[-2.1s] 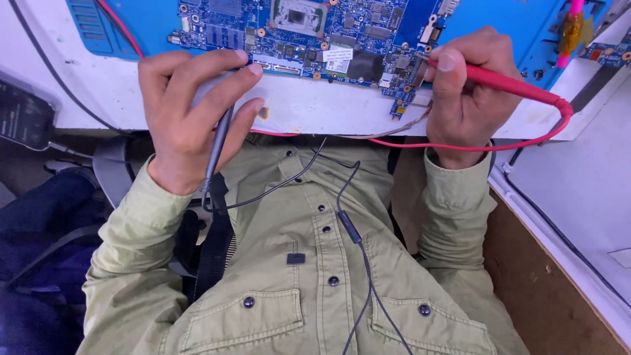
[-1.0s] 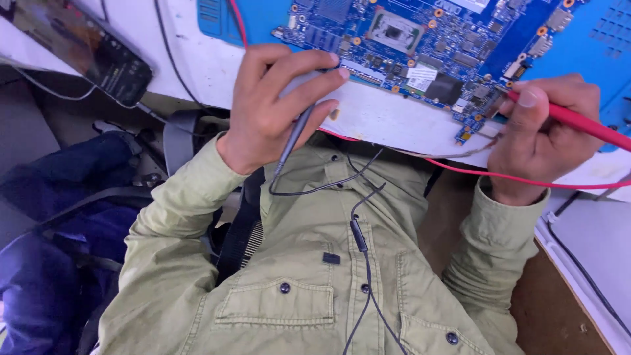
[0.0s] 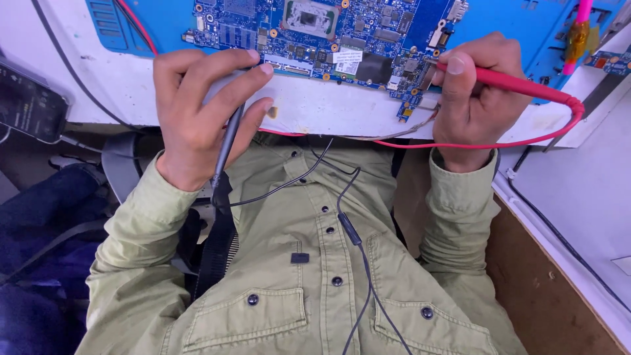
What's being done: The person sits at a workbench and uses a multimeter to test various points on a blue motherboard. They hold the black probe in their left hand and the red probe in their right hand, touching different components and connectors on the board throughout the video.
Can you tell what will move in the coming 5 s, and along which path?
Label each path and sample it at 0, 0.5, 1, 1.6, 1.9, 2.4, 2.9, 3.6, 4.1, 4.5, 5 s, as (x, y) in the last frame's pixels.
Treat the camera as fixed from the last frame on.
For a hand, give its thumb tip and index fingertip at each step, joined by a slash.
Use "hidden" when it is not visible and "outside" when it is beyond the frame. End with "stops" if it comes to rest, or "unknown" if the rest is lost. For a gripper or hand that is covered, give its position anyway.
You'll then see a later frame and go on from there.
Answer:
red multimeter probe: (505, 82) (502, 82) (504, 83) (499, 80) (499, 79) (500, 83) (498, 81) (502, 79) (497, 77) (495, 66) (496, 63)
right hand: (462, 57)/(450, 58) (457, 59)/(449, 60) (459, 60)/(450, 59) (453, 58)/(444, 57) (454, 57)/(450, 54) (455, 58)/(447, 59) (455, 60)/(445, 56) (455, 57)/(449, 53) (451, 54)/(441, 57) (445, 47)/(438, 52) (446, 46)/(439, 51)

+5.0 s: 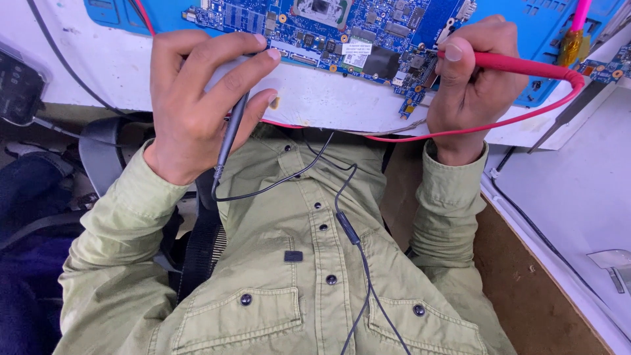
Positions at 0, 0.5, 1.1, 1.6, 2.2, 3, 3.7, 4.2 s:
red multimeter probe: (505, 63) (504, 65) (503, 65) (508, 63) (487, 64) (477, 105) (505, 65) (501, 62)
left hand: (276, 89)/(273, 54) (278, 91)/(273, 53) (275, 94)/(273, 55) (273, 94)/(273, 59) (232, 81)/(242, 79) (266, 97)/(259, 73) (272, 93)/(267, 57) (267, 90)/(269, 54)
right hand: (460, 44)/(447, 49) (458, 46)/(447, 52) (457, 46)/(447, 54) (463, 42)/(455, 46) (453, 48)/(447, 46) (457, 66)/(470, 46) (456, 49)/(445, 51) (449, 45)/(441, 49)

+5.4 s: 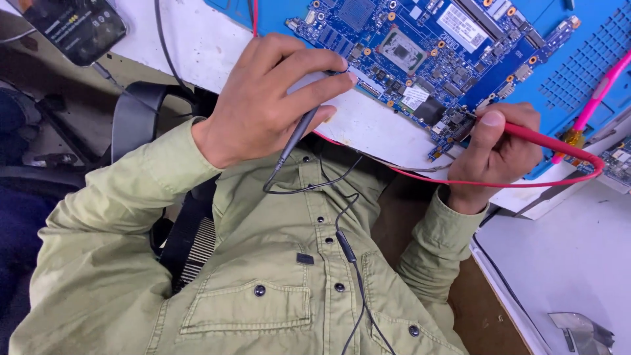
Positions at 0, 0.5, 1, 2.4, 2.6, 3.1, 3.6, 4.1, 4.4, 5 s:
red multimeter probe: (530, 136) (539, 138) (534, 136) (533, 153) (528, 150) (522, 146) (519, 144) (522, 147) (521, 146) (519, 141)
black multimeter probe: (302, 126) (310, 124) (313, 122) (315, 121) (316, 120) (315, 121) (308, 127) (311, 124) (312, 124) (306, 129)
left hand: (338, 112)/(348, 77) (352, 107)/(362, 75) (354, 108)/(365, 74) (356, 109)/(365, 78) (356, 109)/(363, 79) (356, 107)/(367, 77) (349, 111)/(363, 76) (350, 108)/(364, 77) (353, 109)/(365, 76) (347, 114)/(362, 77)
right hand: (497, 110)/(483, 114) (504, 114)/(483, 115) (501, 110)/(481, 112) (508, 127)/(484, 116) (503, 123)/(482, 114) (498, 119)/(478, 111) (490, 115)/(472, 113) (496, 119)/(473, 115) (493, 119)/(473, 115) (486, 113)/(472, 112)

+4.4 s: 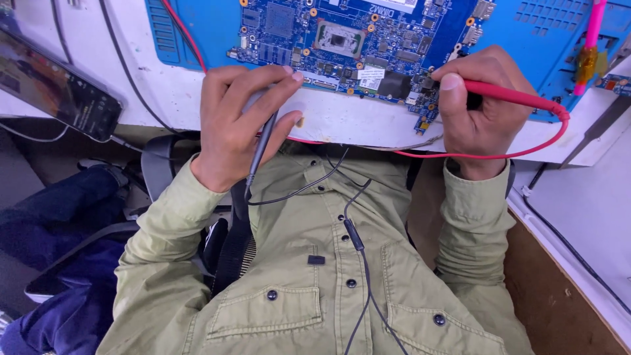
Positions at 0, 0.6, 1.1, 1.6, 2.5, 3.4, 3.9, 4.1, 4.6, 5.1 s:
red multimeter probe: (498, 93) (500, 87) (500, 87) (517, 103) (534, 126) (517, 119) (509, 116) (505, 115) (503, 116) (498, 111)
black multimeter probe: (265, 136) (260, 142) (260, 142) (267, 130) (273, 123) (274, 126) (274, 126) (273, 126) (265, 139) (264, 139)
left hand: (302, 110)/(298, 78) (293, 117)/(292, 81) (296, 117)/(295, 81) (306, 107)/(299, 77) (308, 94)/(305, 72) (307, 95)/(306, 76) (307, 95)/(306, 74) (306, 95)/(305, 74) (306, 95)/(302, 78) (300, 100)/(299, 76)
right hand: (451, 74)/(439, 75) (447, 69)/(444, 71) (449, 69)/(442, 73) (471, 80)/(453, 77) (491, 100)/(477, 95) (471, 96)/(460, 93) (470, 95)/(456, 90) (465, 93)/(451, 91) (461, 94)/(452, 93) (462, 94)/(458, 91)

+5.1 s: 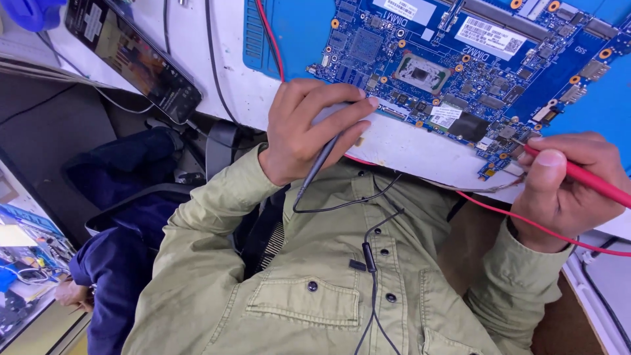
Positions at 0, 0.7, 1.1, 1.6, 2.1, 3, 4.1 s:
red multimeter probe: (584, 177) (587, 177) (587, 178) (586, 178) (587, 179) (598, 186) (594, 177)

